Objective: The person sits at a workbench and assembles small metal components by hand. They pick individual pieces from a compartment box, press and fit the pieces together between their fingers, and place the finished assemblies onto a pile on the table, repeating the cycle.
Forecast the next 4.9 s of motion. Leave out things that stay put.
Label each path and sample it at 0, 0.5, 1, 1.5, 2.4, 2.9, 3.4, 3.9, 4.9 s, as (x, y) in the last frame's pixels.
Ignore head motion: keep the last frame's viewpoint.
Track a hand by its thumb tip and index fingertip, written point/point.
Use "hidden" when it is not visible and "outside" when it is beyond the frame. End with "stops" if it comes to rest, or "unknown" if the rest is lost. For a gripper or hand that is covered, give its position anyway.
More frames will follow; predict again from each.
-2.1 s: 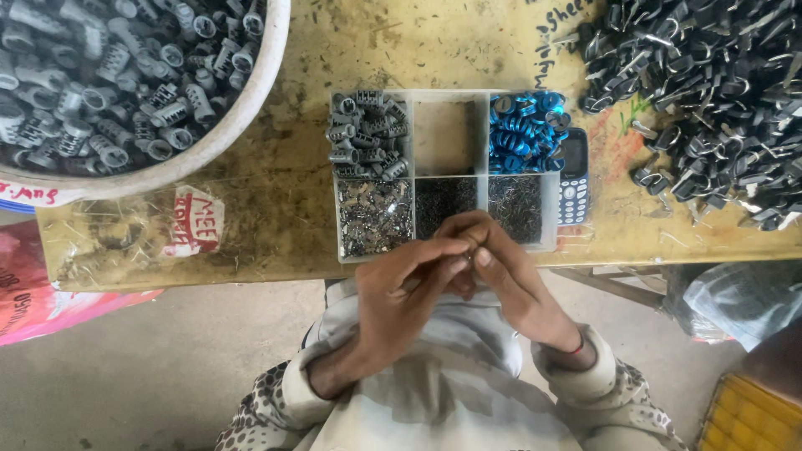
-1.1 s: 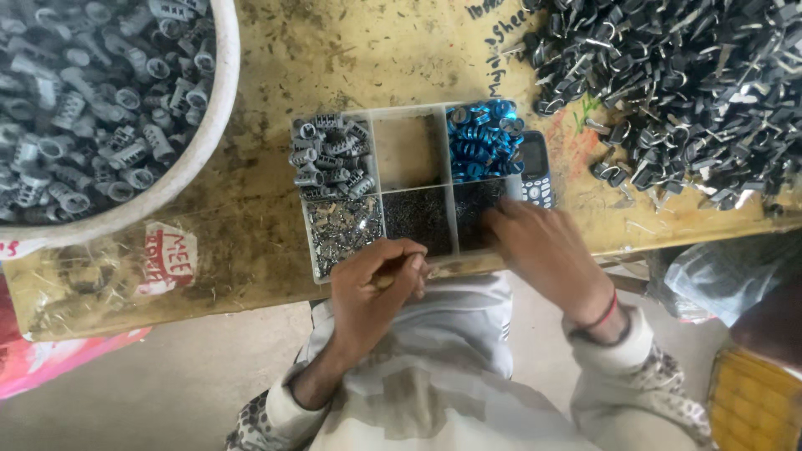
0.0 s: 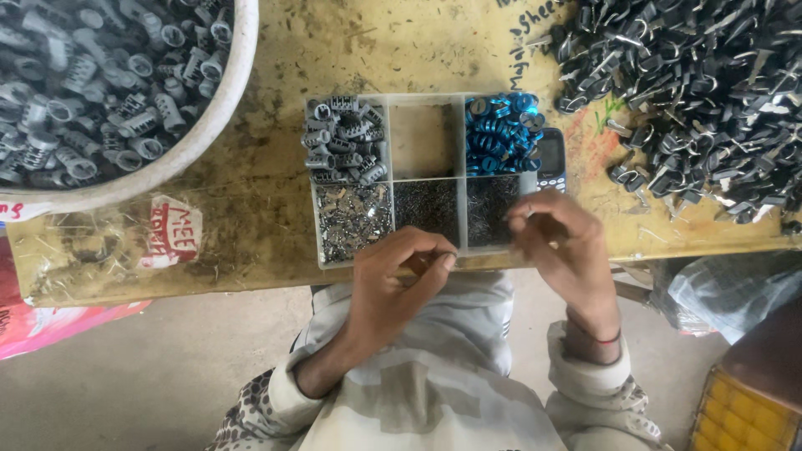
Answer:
grey lock cylinder: hidden hidden hidden hidden (390, 179) (451, 258) (441, 263) (439, 268) hidden
left hand: (444, 259)/(448, 250) (444, 260)/(450, 250) (439, 256)/(445, 247) (449, 270)/(455, 260) (424, 286)/(429, 285) (436, 268)/(433, 270) (432, 268)/(424, 272) (435, 270)/(429, 271) (439, 295)/(446, 275)
right hand: (516, 226)/(511, 214) (482, 263)/(481, 248) (505, 242)/(503, 240) (473, 274)/(475, 264) (386, 183)/(388, 158) (458, 258)/(446, 233) (474, 254)/(447, 247) (470, 271)/(447, 256) (484, 270)/(477, 255)

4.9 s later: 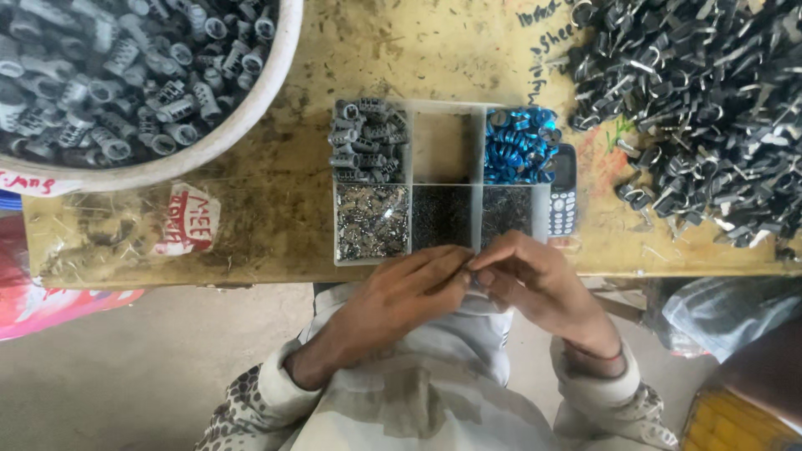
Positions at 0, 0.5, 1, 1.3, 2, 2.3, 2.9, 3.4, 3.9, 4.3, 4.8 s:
blue lock cap: hidden hidden (469, 293) (474, 285) (479, 309) (482, 308) (604, 196) stops
black-headed keys on ring: hidden hidden hidden (511, 275) (493, 304) (533, 276) (607, 223) stops
left hand: (444, 302)/(454, 282) (448, 296)/(465, 266) (453, 304)/(463, 279) (466, 292)/(476, 266) (462, 319)/(473, 299) (471, 317)/(483, 290) (376, 242)/(375, 239) (401, 246)/(404, 234) (426, 255)/(425, 241) (420, 251)/(423, 236) (446, 252)/(453, 234)
right hand: (489, 280)/(483, 265) (458, 290)/(470, 266) (659, 195)/(666, 183) (552, 271)/(545, 260) (512, 303)/(510, 273) (492, 308)/(490, 271) (463, 247)/(459, 233) (438, 237)/(443, 227) (452, 233)/(453, 223) (442, 238)/(447, 231) (467, 257)/(465, 247)

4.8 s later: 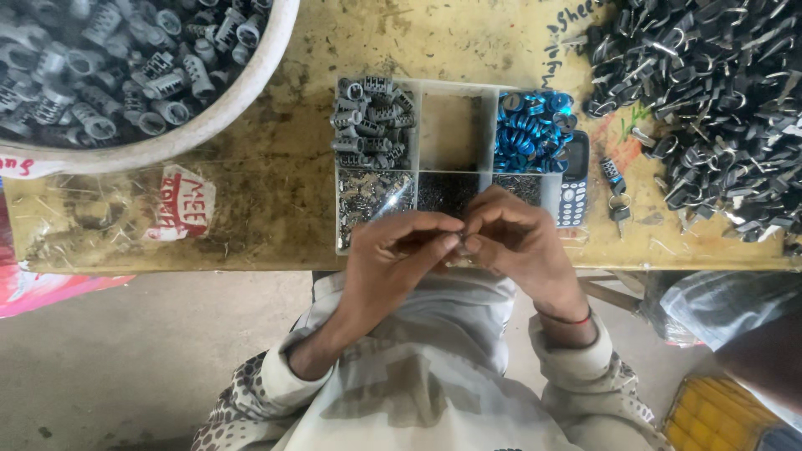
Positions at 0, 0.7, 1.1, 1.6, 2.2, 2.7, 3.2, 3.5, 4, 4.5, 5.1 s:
grey lock cylinder: hidden hidden hidden hidden hidden hidden (387, 138) (457, 239) (454, 257) (463, 252) (464, 265)
left hand: (450, 239)/(457, 221) (450, 270)/(455, 257) (441, 258)/(442, 249) (443, 259)/(448, 252) (452, 265)/(458, 254) (445, 271)/(450, 265) (435, 276)/(437, 274) (438, 253)/(439, 251) (440, 263)/(431, 264) (447, 267)/(452, 249) (454, 272)/(466, 260)
right hand: (470, 245)/(468, 235) (470, 256)/(476, 228) (515, 226)/(520, 217) (539, 217)/(544, 207) (478, 265)/(483, 256) (468, 269)/(467, 269) (390, 142)/(407, 126) (467, 252)/(463, 225) (477, 251)/(459, 241) (471, 251)/(473, 231) (533, 146)/(540, 138)

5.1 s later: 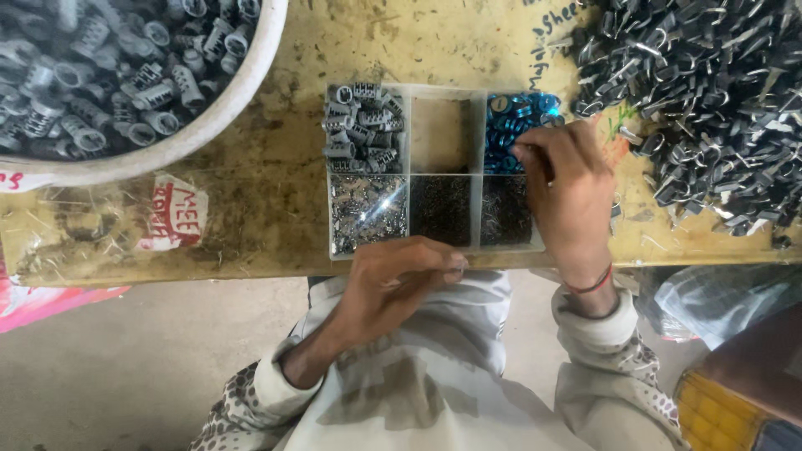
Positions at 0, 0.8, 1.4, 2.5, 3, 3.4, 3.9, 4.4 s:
grey lock cylinder: (596, 169) (596, 169) (596, 169) (440, 226) (520, 332) hidden hidden hidden
blue lock cap: (604, 184) (604, 184) (604, 184) (463, 236) (516, 310) hidden hidden hidden
black-headed keys on ring: (614, 210) (614, 210) (614, 210) (492, 248) (494, 315) hidden hidden hidden
blue lock cap: (516, 150) (471, 255) (459, 256) (454, 263) hidden hidden hidden hidden
left hand: (446, 274)/(458, 262) (449, 271)/(457, 254) (445, 278)/(447, 267) (446, 271)/(450, 250) (425, 292)/(427, 295) (373, 221)/(373, 219) (376, 241)/(358, 234) (418, 239)/(420, 226)
right hand: (521, 148)/(527, 140) (477, 270)/(470, 247) (468, 266)/(463, 250) (477, 262)/(521, 253) (484, 324)/(473, 258) (446, 236)/(447, 224) (438, 226)/(443, 215) (446, 234)/(449, 216)

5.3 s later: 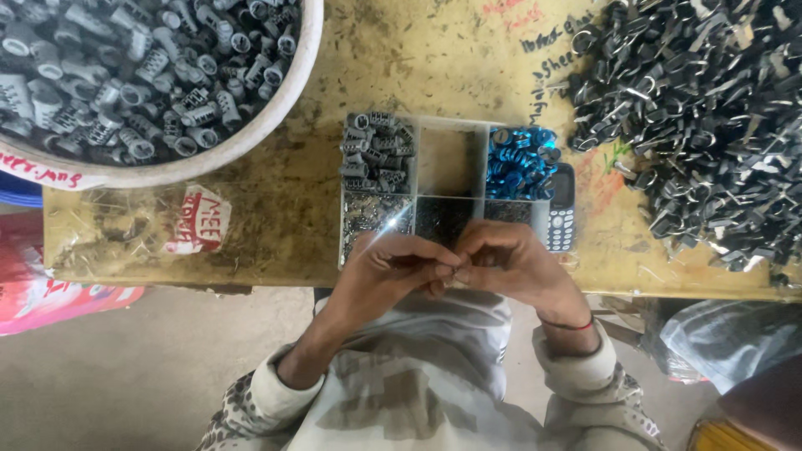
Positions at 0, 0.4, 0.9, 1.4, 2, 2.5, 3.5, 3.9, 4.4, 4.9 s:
grey lock cylinder: hidden hidden hidden hidden hidden hidden hidden hidden (443, 247) (459, 271)
left hand: (442, 269)/(451, 261) (445, 269)/(449, 252) (433, 252)/(442, 247) (430, 245)/(437, 242) (432, 228)/(441, 226) (440, 238)/(447, 234) (455, 288)/(457, 287) (444, 288)/(449, 288) (417, 258)/(427, 260) (442, 277)/(440, 279)
right hand: (463, 277)/(460, 267) (466, 274)/(468, 257) (504, 252)/(507, 236) (503, 233)/(507, 220) (454, 237)/(458, 235) (460, 243)/(461, 244) (479, 294)/(481, 280) (471, 287)/(469, 268) (448, 259)/(445, 222) (465, 267)/(464, 251)

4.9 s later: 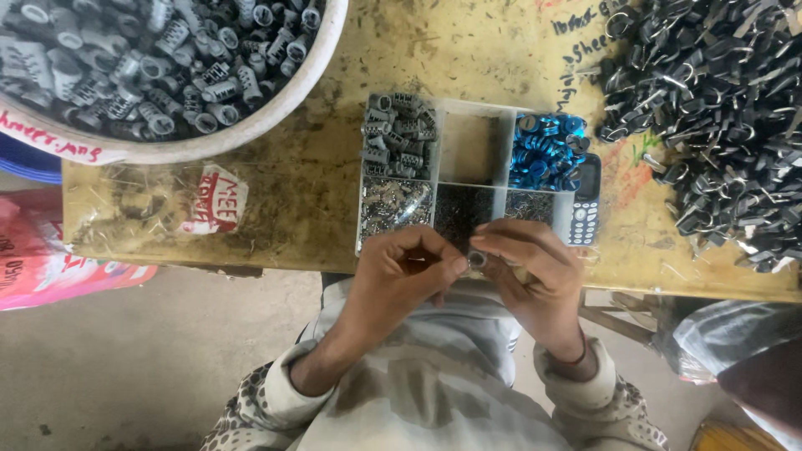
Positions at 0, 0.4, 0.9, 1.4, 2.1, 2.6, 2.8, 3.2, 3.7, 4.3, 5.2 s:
grey lock cylinder: (476, 259) (475, 266) (475, 266) (476, 265) (480, 273) (464, 271) (460, 270) (445, 268) hidden hidden (620, 204)
blue lock cap: hidden hidden hidden hidden (492, 275) (464, 287) (463, 283) (459, 267) (478, 270) (539, 246) (636, 210)
black-headed keys on ring: hidden hidden hidden hidden hidden hidden hidden hidden (667, 277) (482, 277) (654, 227)
left hand: (459, 265)/(457, 267) (460, 267)/(454, 268) (471, 296)/(459, 265) (458, 271)/(468, 263) (460, 305)/(473, 282) (455, 306)/(456, 293) (462, 307)/(465, 287) (463, 273)/(466, 257) (475, 275)/(485, 253) (465, 296)/(477, 265) (394, 237)/(396, 225)
right hand: (483, 256)/(483, 239) (492, 261)/(486, 248) (480, 282)/(483, 256) (546, 181)/(551, 168) (503, 278)/(493, 257) (483, 292)/(485, 278) (476, 302)/(481, 273) (656, 187)/(670, 174) (675, 261)/(678, 254) (506, 293)/(497, 250) (471, 243)/(467, 215)

